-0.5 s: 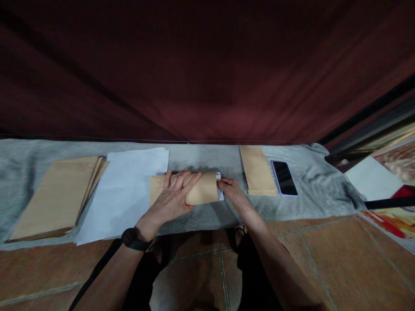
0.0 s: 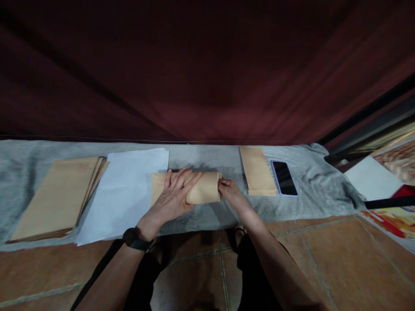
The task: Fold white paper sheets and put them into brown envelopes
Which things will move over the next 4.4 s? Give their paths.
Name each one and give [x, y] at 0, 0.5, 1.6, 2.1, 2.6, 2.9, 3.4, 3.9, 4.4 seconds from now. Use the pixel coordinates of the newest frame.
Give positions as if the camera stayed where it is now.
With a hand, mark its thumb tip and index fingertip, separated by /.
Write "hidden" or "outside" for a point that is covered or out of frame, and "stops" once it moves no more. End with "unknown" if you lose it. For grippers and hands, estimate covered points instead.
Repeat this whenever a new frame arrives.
brown envelope: [185, 188] [198, 168] [193, 169] [200, 174] stops
folded white paper sheet: [220, 184] [228, 174] hidden hidden hidden hidden hidden hidden hidden
left hand: [192, 201]/[200, 174] [190, 178]/[188, 182] [201, 184]/[201, 183] [201, 195]/[198, 194] [192, 194]/[185, 182] [196, 202]/[199, 190] [195, 203]/[201, 195] [199, 206]/[202, 195] [195, 198]/[200, 189]
right hand: [212, 185]/[211, 189] [222, 176]/[220, 180] unknown

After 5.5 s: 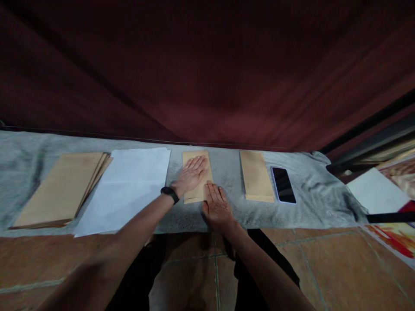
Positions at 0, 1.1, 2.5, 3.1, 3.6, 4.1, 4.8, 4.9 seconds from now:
brown envelope: [198, 175] [198, 175] [206, 170] [202, 176] stops
left hand: [204, 171]/[206, 161] [195, 212]/[192, 193] [204, 192]/[201, 184] [192, 198]/[192, 182] [188, 196]/[189, 180] [187, 195]/[191, 183] [215, 217]/[214, 200] [216, 221]/[215, 203]
right hand: [204, 202]/[206, 187] [213, 190]/[216, 178] [218, 183]/[207, 177] [218, 192]/[217, 187] [216, 195]/[215, 185] [216, 196]/[214, 186] [202, 194]/[197, 187] [199, 197]/[194, 190]

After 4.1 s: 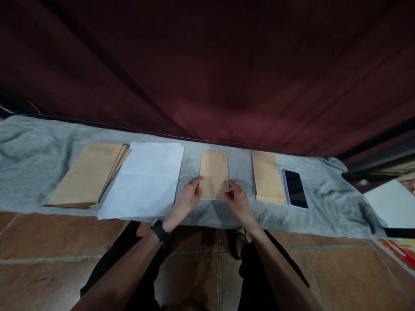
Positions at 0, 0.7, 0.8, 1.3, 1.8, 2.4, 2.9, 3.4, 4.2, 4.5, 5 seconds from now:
left hand: [198, 190]/[203, 179] [225, 214]/[224, 197] [226, 218]/[225, 200] [227, 222]/[227, 203] [227, 224]/[230, 202] [225, 218]/[226, 200] [218, 206]/[219, 191] [210, 193]/[212, 179] [216, 172]/[215, 163] [217, 168]/[216, 159] [218, 170]/[219, 161]
right hand: [226, 194]/[225, 184] [214, 190]/[209, 184] [211, 193]/[205, 186] [208, 183]/[204, 175] [210, 173]/[207, 165] [210, 173]/[211, 162] [213, 178]/[212, 168] [216, 178]/[217, 167] [217, 181]/[217, 169] [217, 181]/[217, 169] [223, 176]/[220, 167]

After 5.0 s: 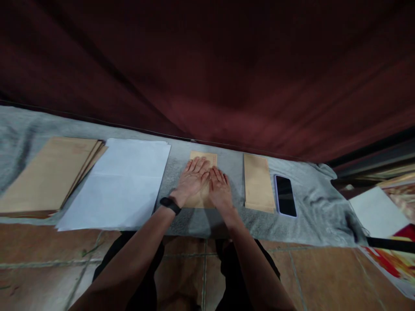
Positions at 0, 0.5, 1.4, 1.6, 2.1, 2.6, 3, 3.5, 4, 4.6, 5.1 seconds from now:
left hand: [206, 174]/[209, 163] [209, 192]/[212, 178] [215, 224]/[218, 206] [216, 228]/[220, 208] [215, 236]/[221, 212] [215, 234]/[218, 214] [215, 234]/[217, 216] [216, 235]/[222, 211] [211, 243]/[219, 215] [206, 212]/[211, 198] [215, 228]/[220, 207]
right hand: [212, 181]/[210, 170] [214, 179]/[210, 170] [201, 181]/[199, 170] [201, 177]/[201, 166] [202, 174]/[207, 162] [201, 185]/[205, 172] [201, 191]/[203, 178] [204, 177]/[208, 165] [205, 177]/[211, 165] [209, 186]/[204, 179] [204, 174]/[206, 163]

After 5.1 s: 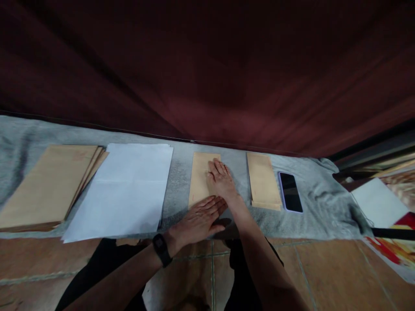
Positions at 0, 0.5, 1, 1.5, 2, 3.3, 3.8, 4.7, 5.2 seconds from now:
left hand: [225, 228]/[228, 207] [213, 213]/[220, 199] [214, 197]/[219, 183] [220, 177]/[222, 166] [220, 184]/[222, 172] [227, 236]/[227, 206] [227, 241]/[226, 212] [226, 247]/[228, 214] [221, 224]/[221, 205]
right hand: [209, 175]/[210, 163] [215, 184]/[211, 172] [223, 181]/[214, 177] [224, 185]/[221, 188] [226, 184]/[222, 189] [211, 174]/[214, 162] [202, 187]/[204, 172] [214, 173]/[219, 162] [224, 177]/[222, 179]

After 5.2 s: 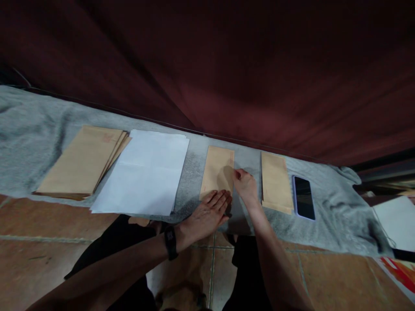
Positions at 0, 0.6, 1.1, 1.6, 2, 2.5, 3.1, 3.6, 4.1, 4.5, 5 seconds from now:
brown envelope: [218, 173] [219, 173] [224, 158] [220, 165] [222, 171] [219, 170] stops
left hand: [229, 218]/[231, 200] [226, 204]/[229, 188] [215, 178]/[219, 165] [214, 175]/[210, 167] [219, 184]/[212, 171] [216, 189]/[210, 169] [211, 189]/[208, 171] [211, 195]/[223, 183] [214, 195]/[224, 186] [218, 196]/[220, 181] [223, 207]/[225, 187]
right hand: [236, 173]/[233, 175] [230, 173]/[231, 181] [234, 166]/[227, 169] [232, 173]/[232, 169] [232, 177]/[230, 175] [234, 176]/[232, 169] [222, 180]/[225, 167] [225, 179]/[224, 167] [226, 174]/[226, 163] [213, 177]/[212, 166] [219, 167]/[221, 157]

